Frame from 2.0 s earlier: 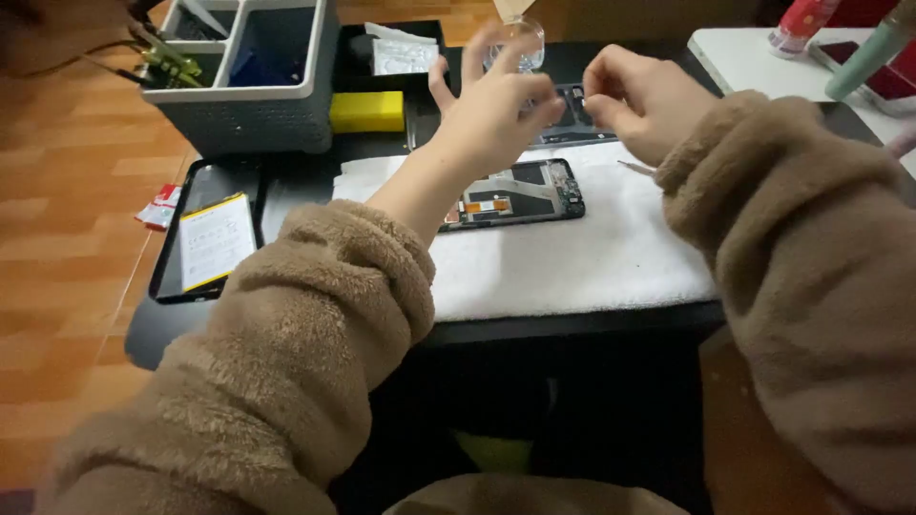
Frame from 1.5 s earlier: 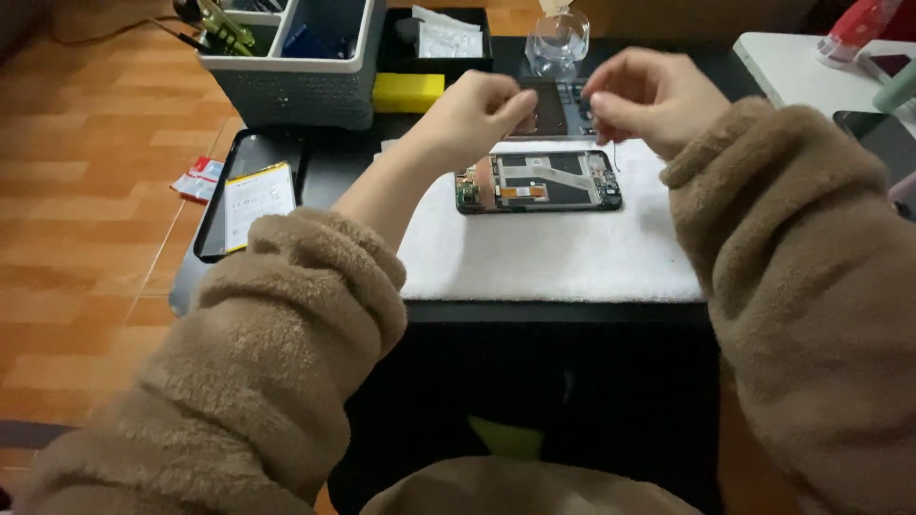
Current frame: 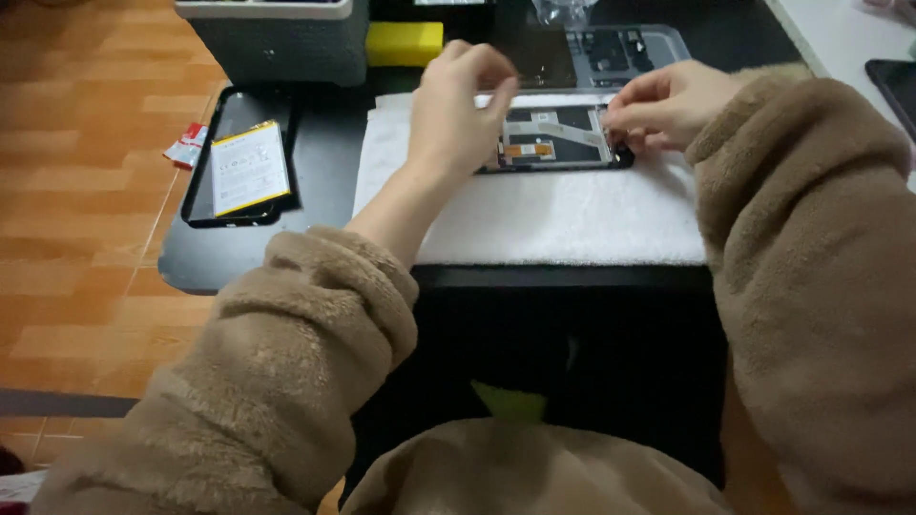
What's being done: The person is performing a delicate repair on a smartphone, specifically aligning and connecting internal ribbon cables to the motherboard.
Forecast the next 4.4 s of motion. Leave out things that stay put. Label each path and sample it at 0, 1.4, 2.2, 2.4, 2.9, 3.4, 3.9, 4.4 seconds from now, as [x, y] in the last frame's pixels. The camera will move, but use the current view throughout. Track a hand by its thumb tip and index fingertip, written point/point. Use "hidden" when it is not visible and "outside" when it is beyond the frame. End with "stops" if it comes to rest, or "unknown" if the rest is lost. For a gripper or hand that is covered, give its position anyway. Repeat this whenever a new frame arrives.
opened smartphone chassis: [551, 139] [545, 136] [522, 107] [502, 118] [504, 94] [496, 88] [510, 85] [502, 78]
thin antenna cable: [610, 119] [615, 111] [619, 87] [578, 117] [545, 130] [539, 125] [526, 134] [506, 178]
left hand: [512, 80]/[514, 81] [495, 190]/[469, 109] [461, 68]/[466, 79] [459, 63]/[474, 77] [479, 52]/[504, 67] [511, 148]/[496, 66] [509, 153]/[497, 49] [507, 157]/[492, 51]
right hand: [604, 123]/[605, 128] [617, 118]/[620, 112] [613, 86]/[616, 93] [578, 119]/[588, 106] [543, 123]/[548, 106] [549, 119]/[543, 110] [534, 125]/[528, 126] [516, 164]/[511, 149]

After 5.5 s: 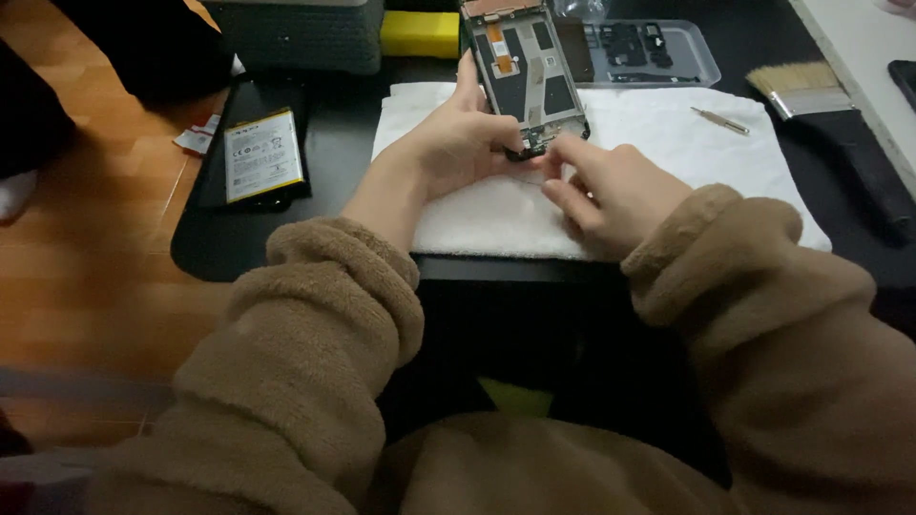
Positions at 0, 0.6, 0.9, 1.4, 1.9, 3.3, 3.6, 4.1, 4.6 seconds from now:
thin antenna cable: [552, 149] [569, 119] [567, 121] [560, 126] [566, 133] [564, 134] [564, 134] [562, 131] hidden
left hand: [521, 140]/[511, 46] [523, 137]/[512, 48] [536, 126]/[516, 50] [535, 130]/[517, 46] [520, 139]/[522, 40] [525, 144]/[526, 48] [526, 142]/[527, 50] [526, 144]/[527, 54] [526, 136]/[522, 57]
right hand: [549, 188]/[551, 190] [577, 122]/[570, 118] [577, 124]/[571, 118] [567, 124]/[566, 126] [579, 135]/[578, 140] [575, 136]/[576, 139] [576, 135]/[576, 140] [573, 132]/[570, 133] [546, 136]/[536, 132]

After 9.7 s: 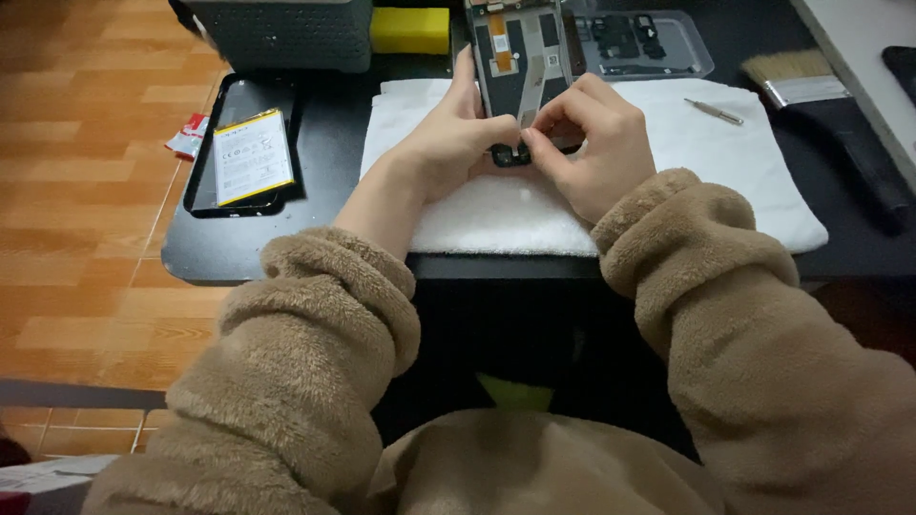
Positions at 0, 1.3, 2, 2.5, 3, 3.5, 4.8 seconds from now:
opened smartphone chassis: [522, 69] [522, 67] [522, 67] [518, 67] [515, 68] [514, 67] [505, 61]
right hand: [527, 131]/[535, 132] [534, 126]/[539, 124] [534, 127]/[542, 125] [540, 117]/[546, 121] [544, 118]/[557, 122] [552, 115]/[565, 122] [522, 122]/[552, 59]

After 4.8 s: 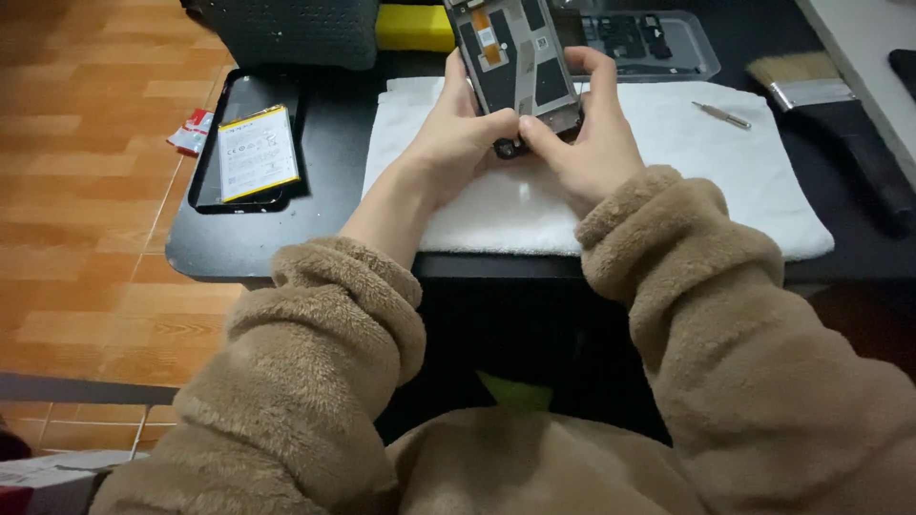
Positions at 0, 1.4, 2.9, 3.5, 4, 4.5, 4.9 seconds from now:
opened smartphone chassis: [511, 60] [516, 62] [520, 59] [571, 22] [588, 20] [587, 35] [587, 35]
left hand: [521, 121]/[499, 54] [526, 125]/[504, 52] [518, 124]/[505, 28] [610, 91]/[577, 80] [593, 77]/[573, 84] [563, 101]/[548, 109] [581, 101]/[556, 95]
right hand: [527, 122]/[559, 58] [550, 108]/[562, 77] [581, 97]/[608, 69] [611, 83]/[646, 60] [601, 88]/[588, 63] [567, 116]/[565, 72] [570, 104]/[574, 85]

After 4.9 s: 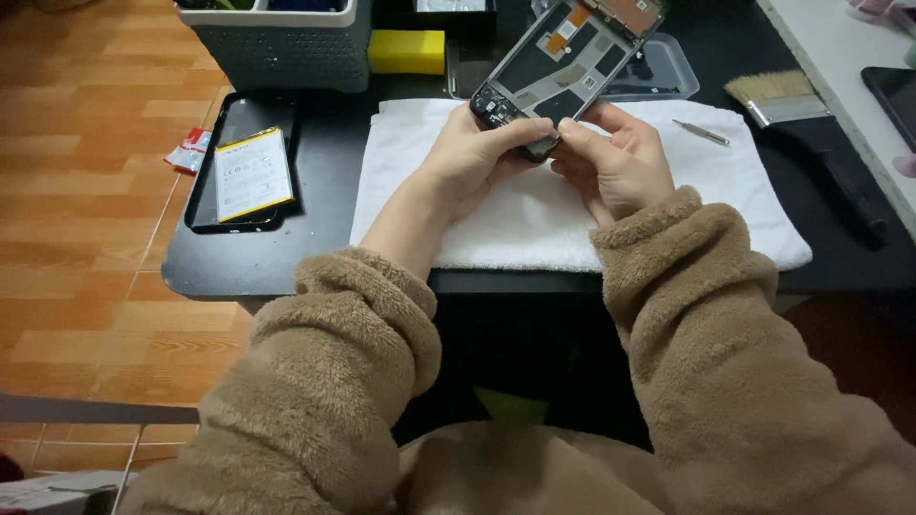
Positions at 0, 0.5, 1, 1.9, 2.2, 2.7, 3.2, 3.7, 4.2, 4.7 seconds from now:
opened smartphone chassis: [568, 61] [590, 56] [594, 63] [600, 62] [599, 60] [593, 62] [591, 60] [597, 65] [594, 62] [583, 67]
left hand: [564, 123]/[541, 117] [556, 139]/[538, 100] [544, 137]/[525, 82] [534, 134]/[504, 65] [534, 131]/[490, 67] [552, 127]/[526, 86] [547, 123]/[520, 75] [547, 127]/[494, 69] [547, 134]/[525, 85] [530, 133]/[517, 85]
right hand: [554, 125]/[558, 107] [569, 115]/[569, 122] [561, 117]/[562, 129] [555, 115]/[556, 133] [559, 114]/[552, 132] [573, 104]/[549, 131] [595, 90]/[552, 132] [615, 89]/[597, 116] [650, 83]/[587, 118] [642, 86]/[638, 86]

